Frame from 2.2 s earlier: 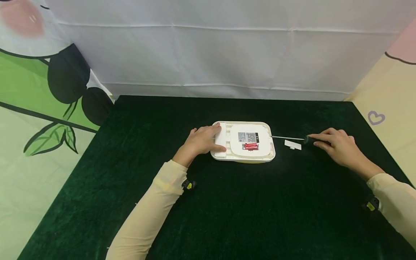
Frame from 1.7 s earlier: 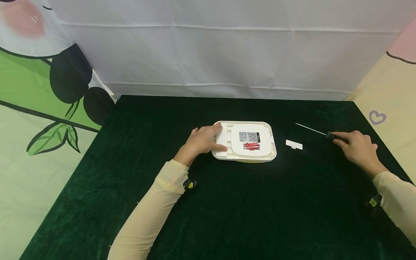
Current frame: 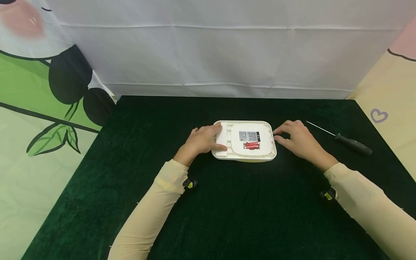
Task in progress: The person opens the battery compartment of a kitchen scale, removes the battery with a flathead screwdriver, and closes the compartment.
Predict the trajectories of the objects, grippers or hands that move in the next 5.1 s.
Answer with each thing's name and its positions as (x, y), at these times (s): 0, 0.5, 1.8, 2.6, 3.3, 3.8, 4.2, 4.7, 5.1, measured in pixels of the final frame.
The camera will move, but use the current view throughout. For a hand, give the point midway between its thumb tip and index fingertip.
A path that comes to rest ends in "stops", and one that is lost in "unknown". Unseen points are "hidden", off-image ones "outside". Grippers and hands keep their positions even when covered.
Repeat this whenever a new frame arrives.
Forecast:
red AAA battery: (251, 144) (251, 144) (255, 142) (305, 131) stops
right hand: (269, 136) (253, 144) (256, 142) (303, 133) (296, 129) (250, 143) (243, 147) stops

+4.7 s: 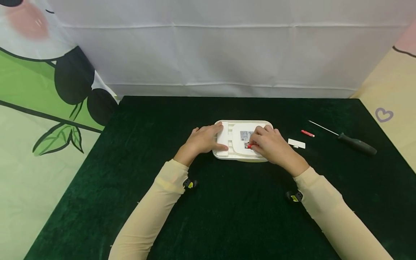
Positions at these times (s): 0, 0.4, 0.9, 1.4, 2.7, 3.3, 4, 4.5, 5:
red AAA battery: (252, 146) (252, 146) (257, 141) (290, 127) (305, 134) hidden hidden hidden (307, 135)
white battery compartment cover: (297, 144) (297, 144) (297, 144) (297, 144) (297, 144) (296, 144) (294, 139) (287, 130) (256, 144)
right hand: (244, 147) (244, 146) (251, 142) (284, 128) (300, 133) (294, 145) (290, 142) (282, 133) (254, 146)

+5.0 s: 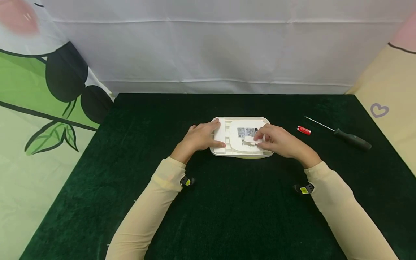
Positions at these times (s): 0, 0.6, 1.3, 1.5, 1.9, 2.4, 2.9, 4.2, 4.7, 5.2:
right hand: (251, 142) (247, 144) (244, 146) (244, 146) (243, 146) (244, 138) (245, 137) (266, 131) stops

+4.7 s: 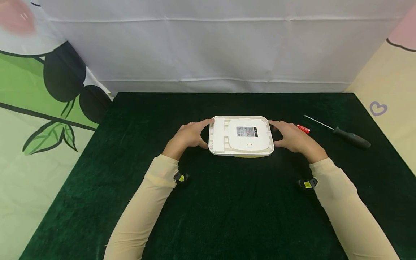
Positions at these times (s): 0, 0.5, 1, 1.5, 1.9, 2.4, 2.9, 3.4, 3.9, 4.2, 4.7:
yellow and white kitchen scale: (241, 136) (241, 136) (243, 134) (245, 132) (246, 130) (247, 124) (243, 120) stops
white battery compartment cover: (248, 142) (248, 141) (251, 138) (252, 133) hidden hidden hidden hidden hidden hidden hidden
left hand: (206, 132) (206, 133) (207, 132) (208, 131) (209, 130) (208, 127) (205, 125) (204, 120) stops
right hand: (264, 132) (263, 132) (264, 131) (268, 130) (270, 129) (269, 127) (267, 122) stops

